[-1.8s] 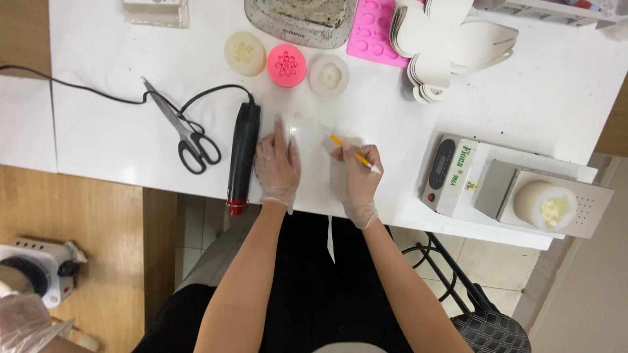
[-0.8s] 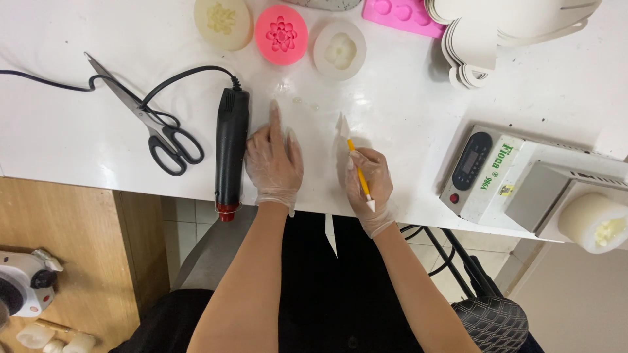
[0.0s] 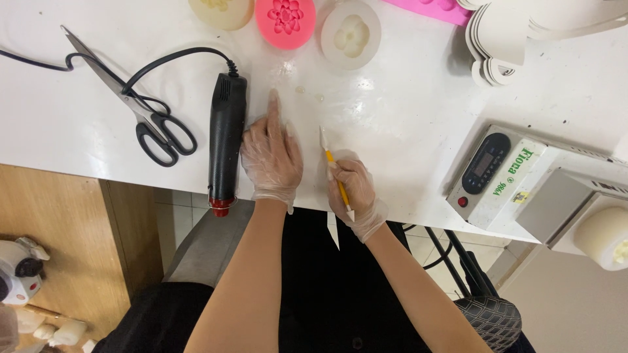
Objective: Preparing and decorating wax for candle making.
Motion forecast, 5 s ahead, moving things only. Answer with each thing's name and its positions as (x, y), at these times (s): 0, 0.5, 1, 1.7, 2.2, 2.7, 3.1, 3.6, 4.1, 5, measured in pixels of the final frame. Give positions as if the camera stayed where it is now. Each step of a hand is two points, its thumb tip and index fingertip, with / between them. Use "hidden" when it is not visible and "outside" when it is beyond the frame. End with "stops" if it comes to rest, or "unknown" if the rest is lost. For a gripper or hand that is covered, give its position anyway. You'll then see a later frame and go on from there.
yellow-handled sculpting tool: (336, 173) (332, 178) (345, 154) (333, 148) (322, 142) (311, 139) (354, 144) (563, 302) outside (540, 324)
left hand: (290, 134)/(269, 98) (288, 136)/(270, 100) (289, 137)/(268, 101) (293, 134)/(273, 101) (294, 134)/(273, 101) (294, 135)/(265, 105) (282, 141)/(251, 115) (277, 147)/(248, 124) (508, 272)/(532, 225) (547, 279)/(617, 252)
right hand: (333, 173)/(337, 173) (327, 175)/(331, 176) (340, 155)/(345, 148) (330, 142)/(332, 146) (318, 138)/(320, 140) (307, 139)/(311, 141) (353, 141)/(355, 141) (569, 307)/(564, 300) (585, 344)/(597, 352) (519, 323)/(551, 325)

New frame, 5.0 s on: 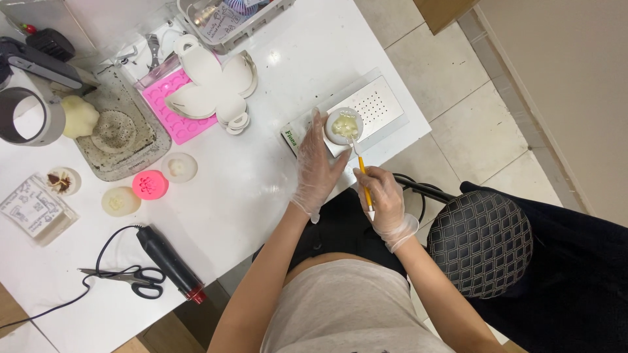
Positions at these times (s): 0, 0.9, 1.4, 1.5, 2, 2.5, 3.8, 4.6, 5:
yellow-handled sculpting tool: (363, 176) (274, 181) (202, 177) (190, 177) (181, 176) (182, 175) (189, 179) (375, 139) (365, 135)
round white silicone mold with pale yellow wax pieces: (343, 126) (343, 126) (343, 126) (343, 126) (343, 126) (343, 126) (343, 126) (343, 126) (316, 132)
left hand: (349, 150)/(316, 110) (237, 201)/(201, 187) (187, 211)/(155, 213) (182, 209)/(151, 210) (183, 205)/(152, 204) (176, 203)/(146, 201) (154, 214)/(141, 211) (327, 162)/(282, 117) (335, 150)/(289, 116)
right hand: (362, 188)/(358, 171) (267, 181)/(263, 178) (197, 177)/(202, 179) (186, 177)/(192, 177) (179, 178)/(184, 176) (184, 177)/(187, 175) (188, 178)/(195, 177) (381, 133)/(376, 133) (365, 140)/(364, 135)

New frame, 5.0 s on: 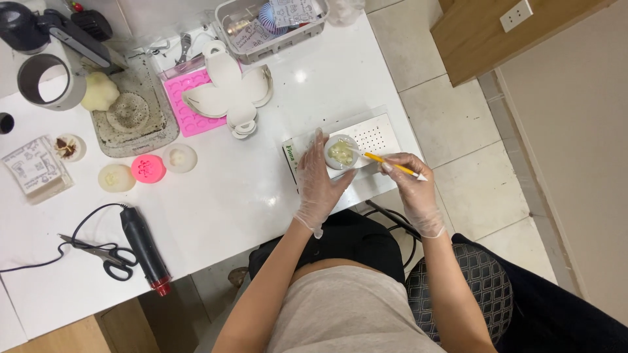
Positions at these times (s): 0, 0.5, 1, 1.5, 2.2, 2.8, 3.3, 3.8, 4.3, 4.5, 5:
yellow-handled sculpting tool: (388, 163) (384, 168) (391, 169) (392, 157) (265, 188) (241, 186) (224, 196) (209, 199) (197, 207) (191, 206) (264, 187)
round white silicone mold with pale yellow wax pieces: (341, 152) (342, 152) (339, 147) (331, 135) stops
left hand: (355, 173)/(318, 133) (355, 169)/(316, 131) (353, 164)/(314, 127) (346, 163)/(308, 129) (211, 225)/(185, 219) (204, 212)/(173, 207) (199, 214)/(172, 210) (199, 213)/(175, 208) (169, 226)/(158, 219) (121, 254)/(113, 242) (141, 202)/(139, 184)
right hand: (386, 167)/(386, 163) (385, 176)/(388, 173) (391, 175)/(394, 174) (398, 156)/(396, 158) (267, 180)/(266, 184) (239, 181)/(244, 186) (223, 197)/(224, 196) (208, 201)/(208, 200) (197, 209)/(198, 207) (185, 205)/(189, 210) (267, 186)/(266, 186)

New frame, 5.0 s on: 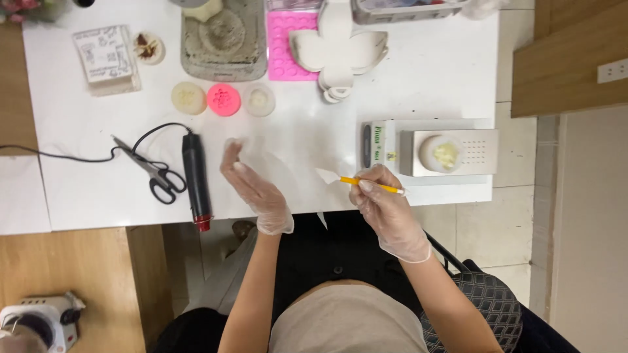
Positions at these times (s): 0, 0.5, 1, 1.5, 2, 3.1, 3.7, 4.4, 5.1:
yellow-handled sculpting tool: (361, 182) (505, 181) (478, 170) (476, 165) (474, 165) (495, 160) (510, 163) (489, 172) (447, 168)
round white silicone mold with pale yellow wax pieces: (442, 154) (442, 154) (424, 175) (425, 176) (424, 177) (421, 172) (425, 172) (430, 158) (403, 140)
left hand: (239, 164)/(236, 143) (413, 198)/(390, 154) (438, 195)/(406, 158) (438, 191)/(410, 159) (435, 191)/(409, 161) (433, 186)/(406, 156) (434, 185)/(408, 157) (440, 175)/(415, 141) (410, 158)/(385, 121)
right hand: (365, 182)/(363, 183) (519, 175)/(504, 177) (483, 169)/(472, 167) (481, 162)/(465, 167) (479, 162)/(462, 170) (504, 156)/(487, 154) (524, 156)/(501, 154) (497, 169)/(477, 160) (448, 160)/(438, 153)

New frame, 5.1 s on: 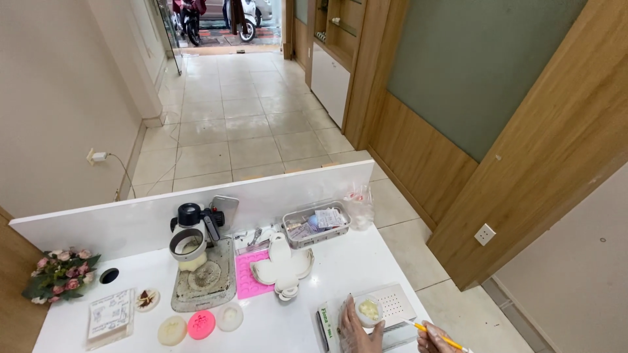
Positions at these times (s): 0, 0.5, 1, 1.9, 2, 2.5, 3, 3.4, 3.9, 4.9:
yellow-handled sculpting tool: (438, 335) (433, 325) (423, 285) (447, 293) (441, 286) (398, 270) (385, 269) (392, 272) (402, 277) (415, 288)
round white silicone mold with pale yellow wax pieces: (369, 311) (365, 312) (362, 295) (380, 309) (382, 310) (388, 315) stops
left hand: (382, 326)/(348, 298) (378, 323)/(347, 298) (377, 309)/(345, 284) (400, 320)/(364, 296) (401, 320)/(367, 297) (407, 326)/(372, 302) stops
right hand: (432, 326)/(424, 323) (429, 318)/(420, 316) (424, 283)/(412, 279) (444, 291)/(432, 291) (437, 284)/(425, 285) (393, 267)/(391, 281) (380, 268)/(382, 281) (386, 271)/(389, 284) (395, 275)/(396, 286) (407, 284)/(406, 295)

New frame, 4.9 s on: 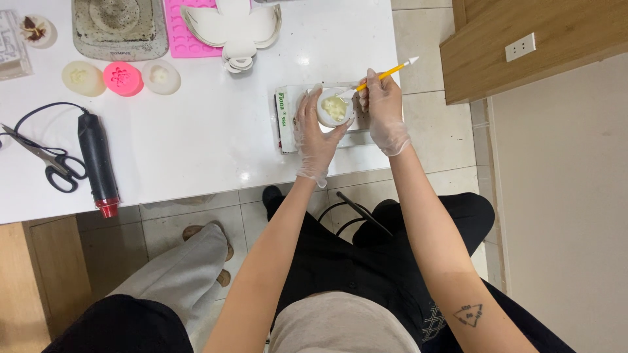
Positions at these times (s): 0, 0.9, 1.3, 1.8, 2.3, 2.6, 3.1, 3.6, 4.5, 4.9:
yellow-handled sculpting tool: (378, 77) (379, 107) (369, 121) (363, 143) (378, 149) (380, 149) (374, 148) (370, 145) (354, 152) (356, 156)
left hand: (352, 124)/(319, 89) (346, 126)/(315, 90) (342, 127)/(317, 90) (343, 128)/(321, 88) (353, 124)/(318, 101) (351, 119)/(313, 103) (351, 138)/(313, 94) (349, 132)/(329, 87) stops
right hand: (370, 71)/(363, 85) (377, 96)/(363, 105) (365, 112)/(355, 111) (356, 131)/(359, 138) (371, 133)/(375, 142) (374, 135)/(377, 143) (364, 135)/(368, 139) (359, 135)/(366, 136) (348, 144)/(354, 145) (351, 149)/(357, 152)

